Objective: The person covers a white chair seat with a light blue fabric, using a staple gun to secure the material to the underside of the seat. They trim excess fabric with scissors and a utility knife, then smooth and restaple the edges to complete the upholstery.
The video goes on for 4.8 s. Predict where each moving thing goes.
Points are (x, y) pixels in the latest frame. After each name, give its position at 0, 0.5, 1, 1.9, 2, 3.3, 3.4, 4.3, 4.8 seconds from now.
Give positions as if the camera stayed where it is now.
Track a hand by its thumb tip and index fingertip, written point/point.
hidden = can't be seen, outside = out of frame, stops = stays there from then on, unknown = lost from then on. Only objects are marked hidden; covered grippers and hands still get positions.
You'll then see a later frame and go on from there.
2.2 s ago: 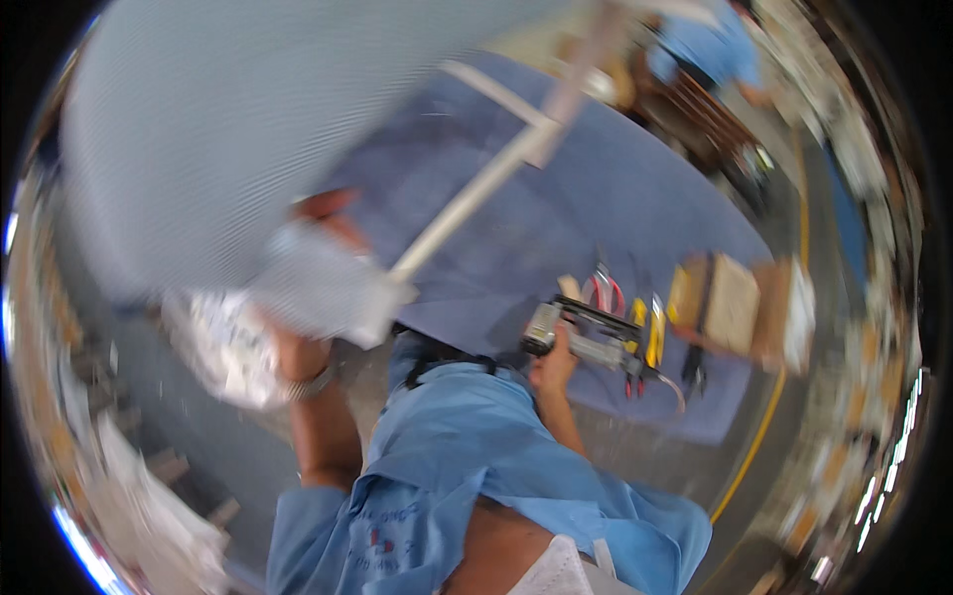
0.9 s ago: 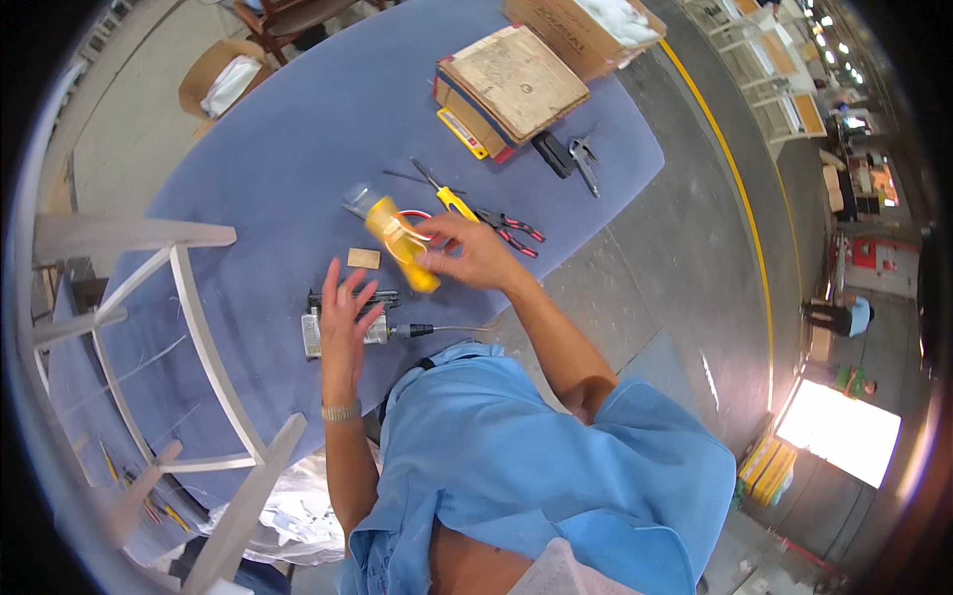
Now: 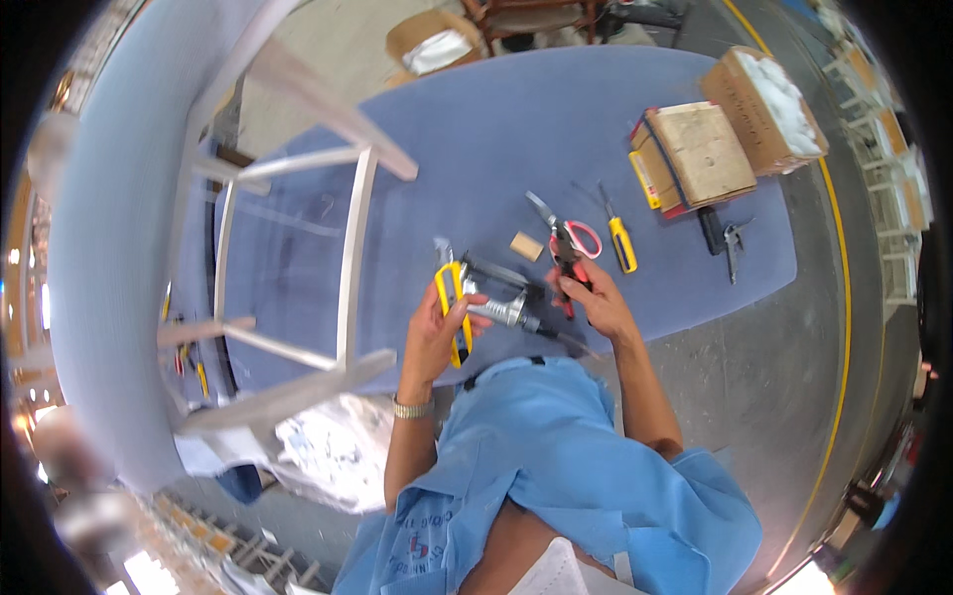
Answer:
yellow utility knife: (453, 308) (396, 414) (367, 469) (441, 469) (457, 468) (730, 346) (711, 358) (346, 320) (178, 547)
red and black pliers: (569, 268) (435, 361) (396, 417) (610, 477) (616, 473) (662, 286) (666, 265) (603, 339) (603, 339)
left hand: (463, 302)/(457, 274) (421, 401)/(417, 372) (391, 449)/(388, 422) (444, 429)/(456, 405) (457, 424)/(469, 400) (674, 343)/(699, 321) (662, 341)/(685, 318) (277, 471)/(253, 463) (191, 440)/(195, 416)
right hand: (564, 282)/(559, 252) (454, 369)/(428, 339) (412, 421)/(393, 396) (600, 475)/(605, 473) (605, 474)/(609, 472) (652, 299)/(652, 284) (660, 269)/(664, 245) (405, 216)/(394, 176) (176, 411)/(151, 467)

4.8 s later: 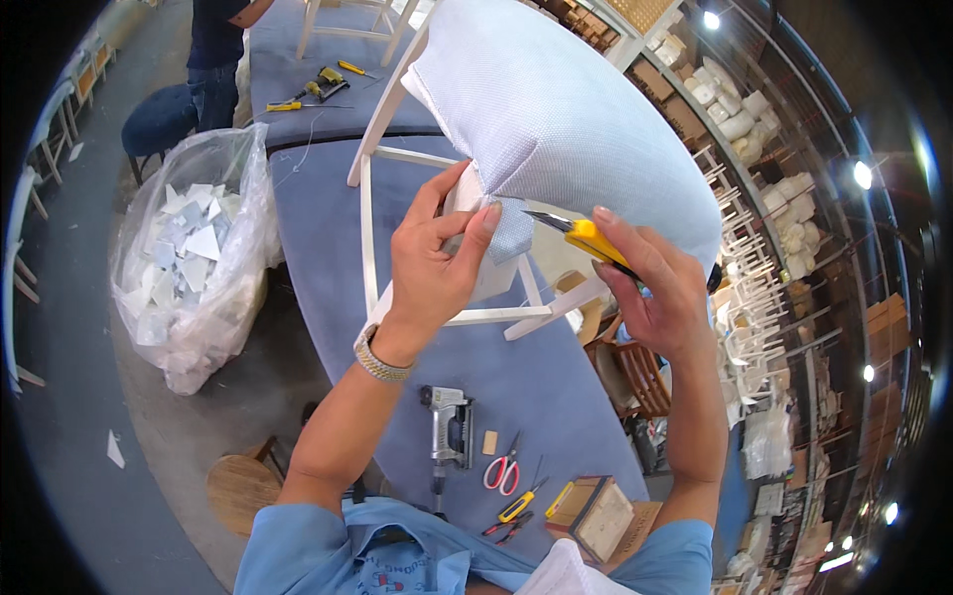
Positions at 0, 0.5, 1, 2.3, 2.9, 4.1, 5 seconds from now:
yellow utility knife: (599, 244) (563, 222) (562, 222) (572, 224) stops
left hand: (503, 217)/(497, 217) (496, 223)/(496, 214) (496, 230)/(499, 215) (487, 232)/(494, 223) stops
right hand: (603, 267)/(593, 217) (578, 238)/(549, 214) (579, 238)/(542, 216) (585, 241)/(544, 218) (585, 239)/(546, 214) (580, 247)/(548, 221) (578, 250)/(548, 221)

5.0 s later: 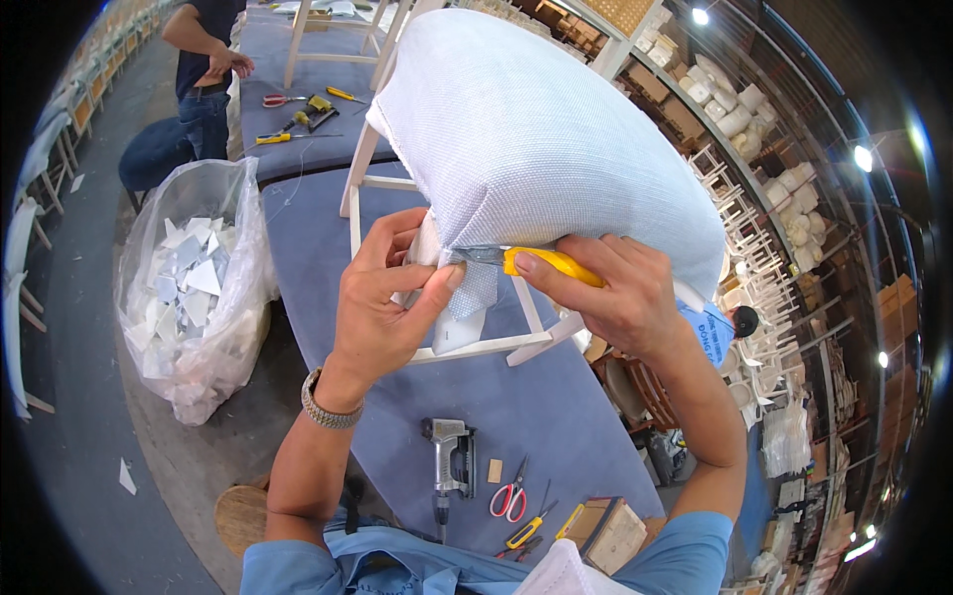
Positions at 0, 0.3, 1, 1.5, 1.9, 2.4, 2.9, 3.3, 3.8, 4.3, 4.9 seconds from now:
white chair with light blue upholstered seat: (539, 143) (539, 143) (539, 143) (539, 143) (539, 143) (539, 143) (539, 143) (539, 143) (531, 165) (528, 175) (581, 237)
silver pneumatic staple gun: (450, 457) (450, 457) (450, 457) (450, 457) (450, 457) (450, 457) (450, 457) (458, 448) (500, 476) (495, 486) (495, 486)
yellow utility knife: (551, 265) (556, 266) (566, 262) (585, 279) (641, 387) (526, 519) (527, 530) stops
small light blue fabric scrap: (466, 302) (464, 302) (464, 298) (457, 302) (392, 353) (388, 453) (268, 399) hidden hidden hidden hidden
left hand: (459, 277)/(460, 265) (457, 277)/(460, 267) (457, 278)/(459, 266) (452, 281)/(458, 271) (384, 329)/(388, 330) (387, 444)/(377, 447) (266, 395)/(265, 389) (213, 247)/(207, 238) (359, 288)/(382, 262) (417, 317)/(398, 284) (397, 176)/(390, 179)
right hand: (560, 286)/(520, 262) (567, 282)/(522, 259) (580, 282)/(535, 257) (602, 291)/(558, 268) (627, 384)/(646, 354) (528, 509)/(543, 497) (460, 494)/(465, 481) (433, 455)/(458, 444) (483, 474)/(502, 479) (654, 286)/(639, 275) (609, 436)/(592, 410)

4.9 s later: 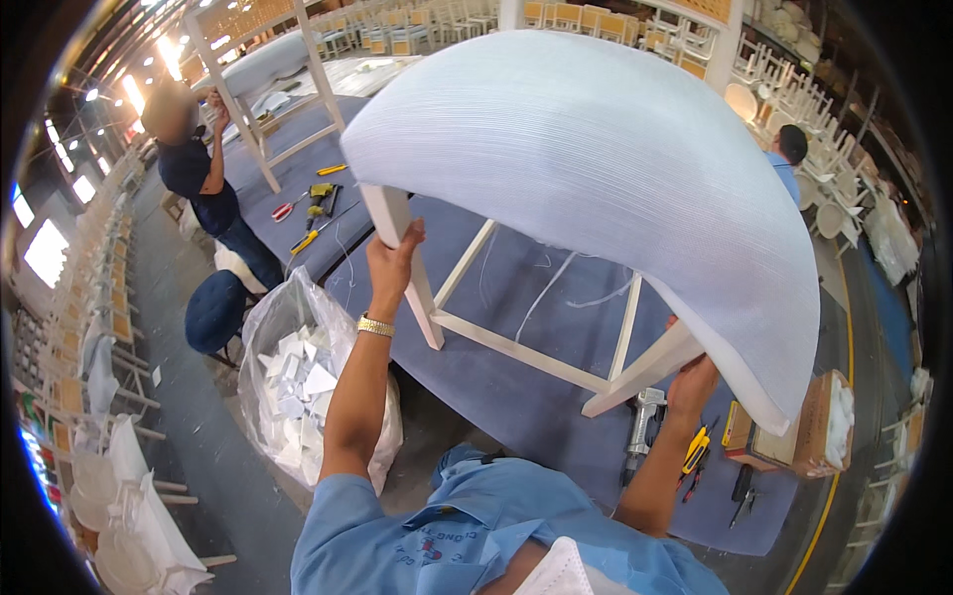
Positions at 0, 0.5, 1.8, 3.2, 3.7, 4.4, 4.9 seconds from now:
white chair with light blue upholstered seat: (596, 178) (631, 189) (671, 203) stops
yellow utility knife: (695, 448) (695, 448) (695, 448) (713, 474) (718, 496) (759, 406) (764, 397)
white foam padding piece: hidden hidden (774, 385) (743, 395) (770, 395) (779, 380) (784, 377)
left hand: (419, 223)/(416, 227) (348, 135)/(341, 99) (771, 399)/(809, 364) (741, 320)/(777, 309) (769, 351)/(781, 325) (777, 374)/(779, 321) (781, 364)/(786, 315)
right hand: (716, 337)/(692, 320) (729, 361)/(723, 342) (670, 381)/(679, 371) (701, 481)/(719, 470) (685, 488)/(732, 492) (729, 400)/(759, 409) (737, 391)/(760, 401)

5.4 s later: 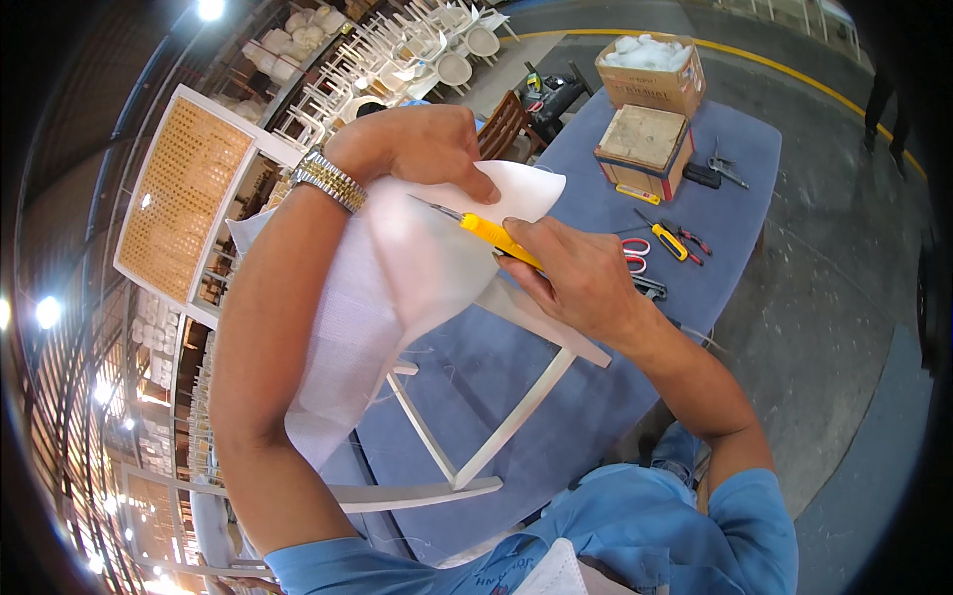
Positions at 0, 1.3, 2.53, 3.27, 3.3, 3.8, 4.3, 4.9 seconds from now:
yellow utility knife: (499, 239) (457, 86) (460, 148) (498, 195) (501, 200) (623, 237) (664, 210) (664, 210)
white foam padding piece: (509, 193) (521, 211) (505, 270) (510, 260) (511, 258) (539, 228) (683, 348) (720, 423)
left hand: (492, 197)/(446, 188) (377, 214)/(362, 252) (418, 278)/(412, 320) (428, 271)/(426, 311) (432, 269)/(429, 309) (549, 242)/(546, 251) (668, 335)/(669, 359) (708, 422)/(704, 443)
right hand: (505, 266)/(517, 237) (461, 87)/(439, 89) (475, 229)/(451, 215) (512, 253)/(492, 243) (516, 256)/(497, 246) (627, 243)/(621, 240) (571, 191)/(559, 186) (392, 205)/(365, 205)

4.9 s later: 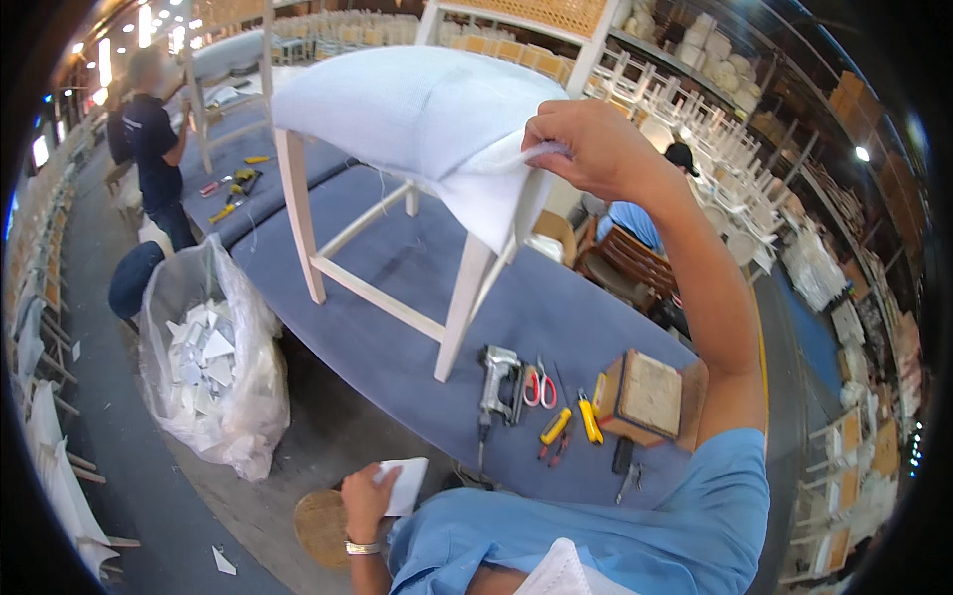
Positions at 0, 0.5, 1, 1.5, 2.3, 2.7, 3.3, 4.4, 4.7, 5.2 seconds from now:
white foam padding piece: (399, 485) (397, 479) (418, 458) (333, 393) hidden hidden hidden hidden hidden hidden
left hand: (399, 470)/(380, 472) (379, 479)/(378, 477) (421, 453)/(419, 431) (329, 370)/(330, 351) (264, 431)/(266, 440) (219, 506)/(226, 513) (240, 585)/outside (190, 563)/(193, 563) (169, 527)/(172, 526) (214, 450)/(214, 455)
right hand: (534, 163)/(532, 144) (421, 498)/(412, 483) (436, 440)/(443, 438) (333, 360)/(338, 357) (373, 412)/(373, 413) (263, 398)/(266, 399) (211, 541)/(212, 538) (251, 525)/(260, 524) (282, 552)/(288, 552) (374, 207)/(392, 191)

